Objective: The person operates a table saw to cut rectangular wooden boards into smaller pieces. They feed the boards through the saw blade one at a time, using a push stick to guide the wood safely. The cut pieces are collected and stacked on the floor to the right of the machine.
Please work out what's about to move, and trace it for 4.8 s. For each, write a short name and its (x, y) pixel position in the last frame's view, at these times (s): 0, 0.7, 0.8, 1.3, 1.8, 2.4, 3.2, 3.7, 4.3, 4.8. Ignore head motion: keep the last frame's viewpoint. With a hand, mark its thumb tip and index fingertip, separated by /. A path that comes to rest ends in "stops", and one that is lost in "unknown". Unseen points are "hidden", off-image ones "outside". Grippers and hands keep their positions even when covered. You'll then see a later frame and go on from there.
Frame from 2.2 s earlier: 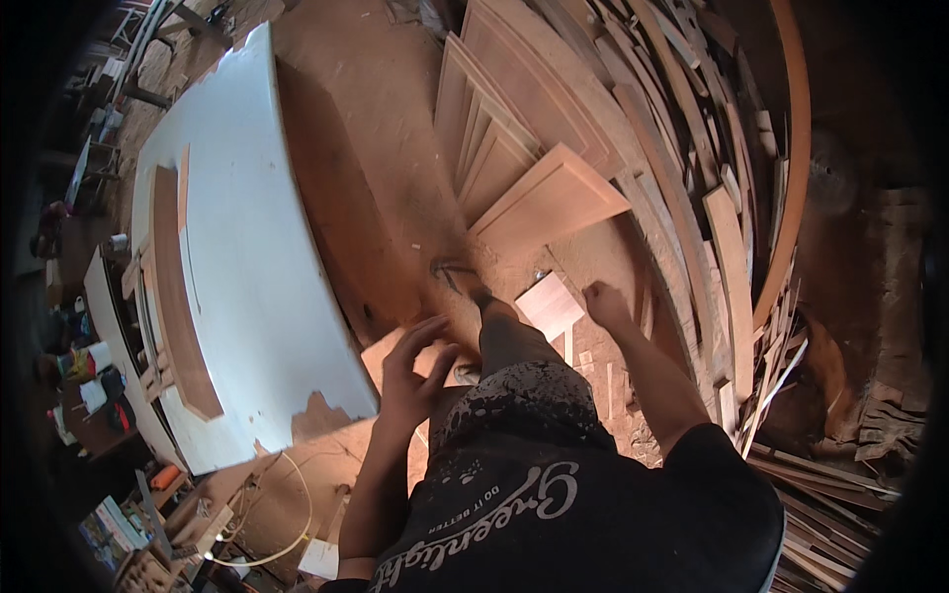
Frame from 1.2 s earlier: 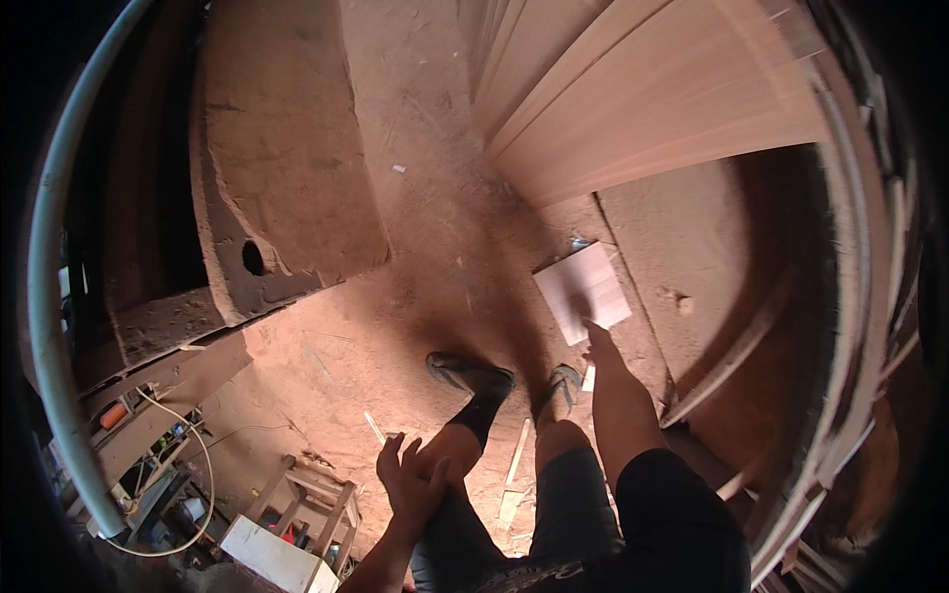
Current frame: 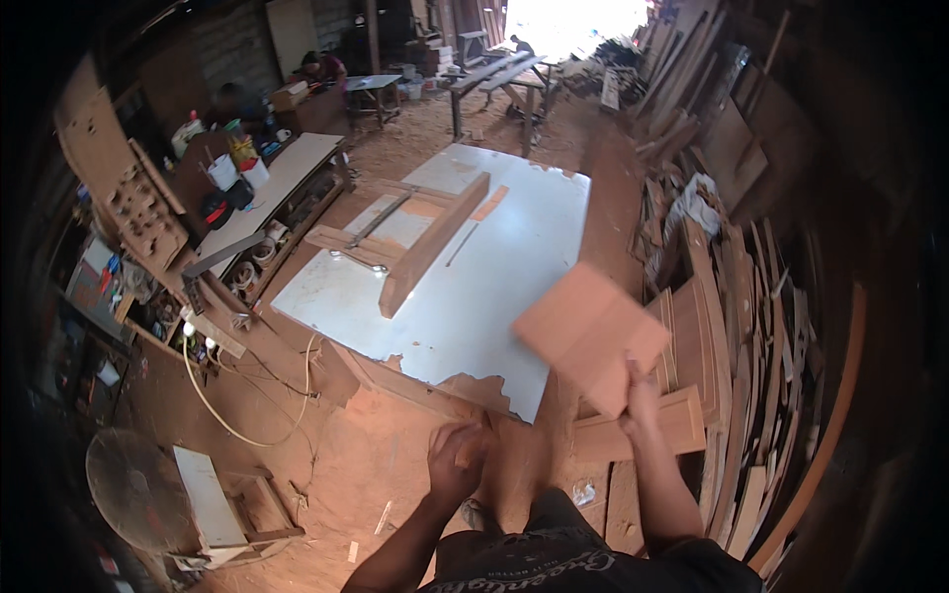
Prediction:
square wooden panel: (592, 337) (455, 310) (462, 305) (491, 263) (533, 274) (466, 348) (478, 283) (496, 245) (531, 313) (455, 345)
left hand: (487, 442)/(479, 428) (475, 318)/(447, 295) (481, 308)/(453, 287) (511, 257)/(486, 243) (554, 266)/(531, 247) (491, 348)/(466, 337) (493, 286)/(474, 268) (515, 238)/(497, 226) (534, 347)/(516, 331) (443, 351)/(432, 355)
right hand: (629, 355)/(621, 355) (476, 359)/(505, 330) (483, 352)/(511, 325) (510, 286)/(535, 274) (562, 275)/(579, 277) (513, 386)/(491, 355) (509, 312)/(525, 291) (540, 280)/(551, 275) (585, 306)/(563, 295) (466, 370)/(468, 335)

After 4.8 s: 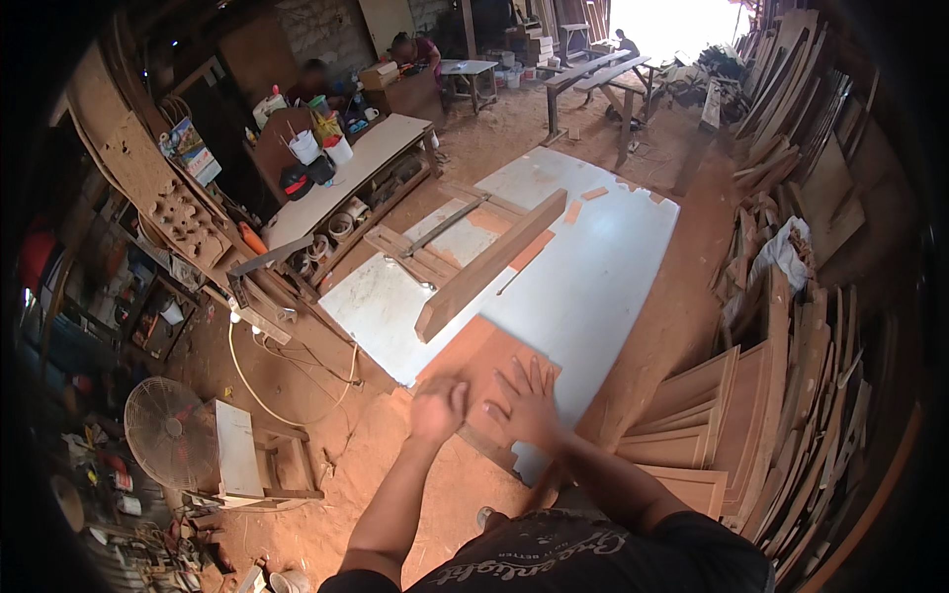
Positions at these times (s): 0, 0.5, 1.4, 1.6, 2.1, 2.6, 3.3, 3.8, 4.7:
square wooden panel: (486, 378) (521, 318) (595, 338) (581, 356) (479, 378) (526, 310) (594, 301) (510, 375) (534, 294)
left hand: (468, 388)/(459, 387) (520, 332)/(516, 308) (604, 366)/(600, 336) (556, 397)/(550, 368) (491, 401)/(478, 370) (537, 325)/(522, 299) (592, 317)/(587, 292) (514, 402)/(512, 371) (550, 307)/(537, 283)
right hand: (489, 408)/(500, 373) (529, 333)/(530, 310) (634, 341)/(632, 344) (598, 398)/(603, 382) (510, 432)/(495, 395) (547, 339)/(540, 320) (635, 350)/(627, 344) (522, 427)/(540, 389) (561, 325)/(578, 298)

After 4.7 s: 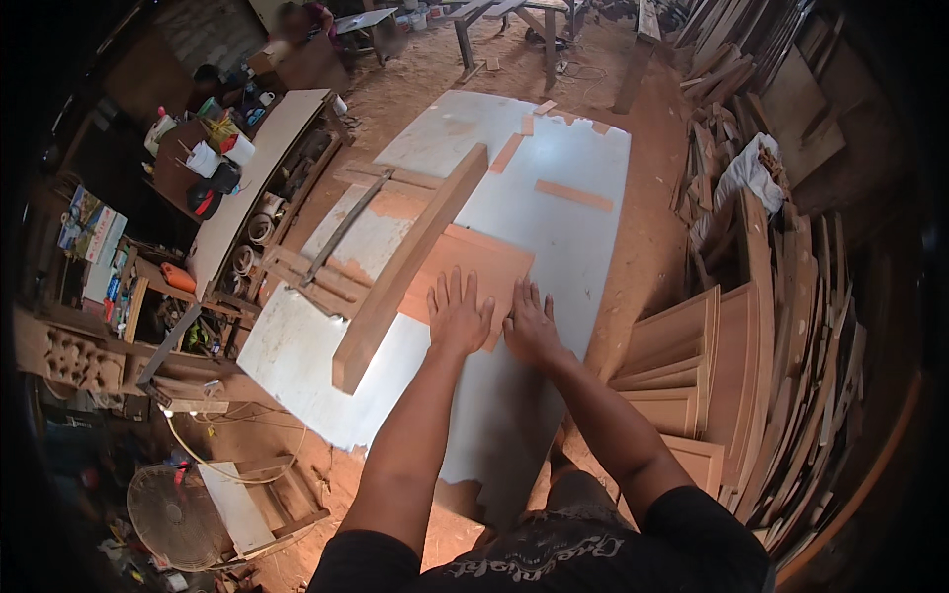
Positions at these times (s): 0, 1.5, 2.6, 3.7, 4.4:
square wooden panel: (467, 286) (429, 428) (491, 233) (430, 446) (421, 365)
left hand: (490, 299)/(469, 271) (456, 446)/(437, 409) (515, 244)/(495, 219) (344, 460)/(354, 452) (456, 377)/(429, 339)
right hand: (508, 318)/(523, 279) (476, 451)/(446, 433) (584, 360)/(581, 348) (416, 490)/(415, 447) (465, 386)/(457, 372)

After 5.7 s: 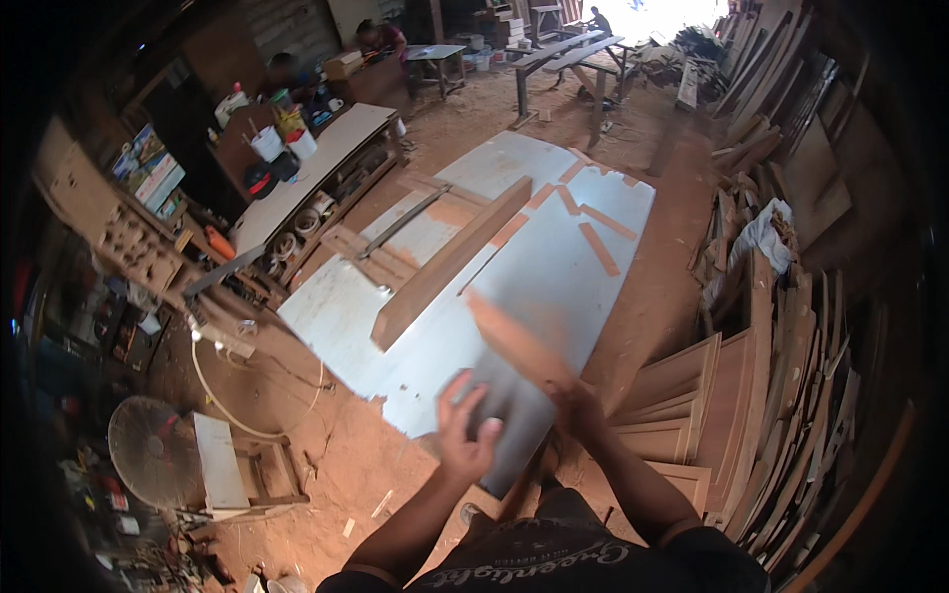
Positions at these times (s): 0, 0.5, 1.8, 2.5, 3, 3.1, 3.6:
square wooden panel: (522, 344) (438, 360) (567, 338) (623, 455) (593, 482) (609, 469) (644, 500)
left hand: (494, 421)/(478, 388) (457, 395)/(446, 364) (589, 364)/(574, 341) (509, 483)/(516, 473) (599, 484)/(606, 456) (605, 468)/(621, 454) outside
right hand: (541, 396)/(543, 373) (467, 407)/(454, 375) (596, 362)/(584, 366) (588, 500)/(575, 504) (602, 497)/(582, 499) (607, 498)/(591, 501) (631, 524)/(623, 521)

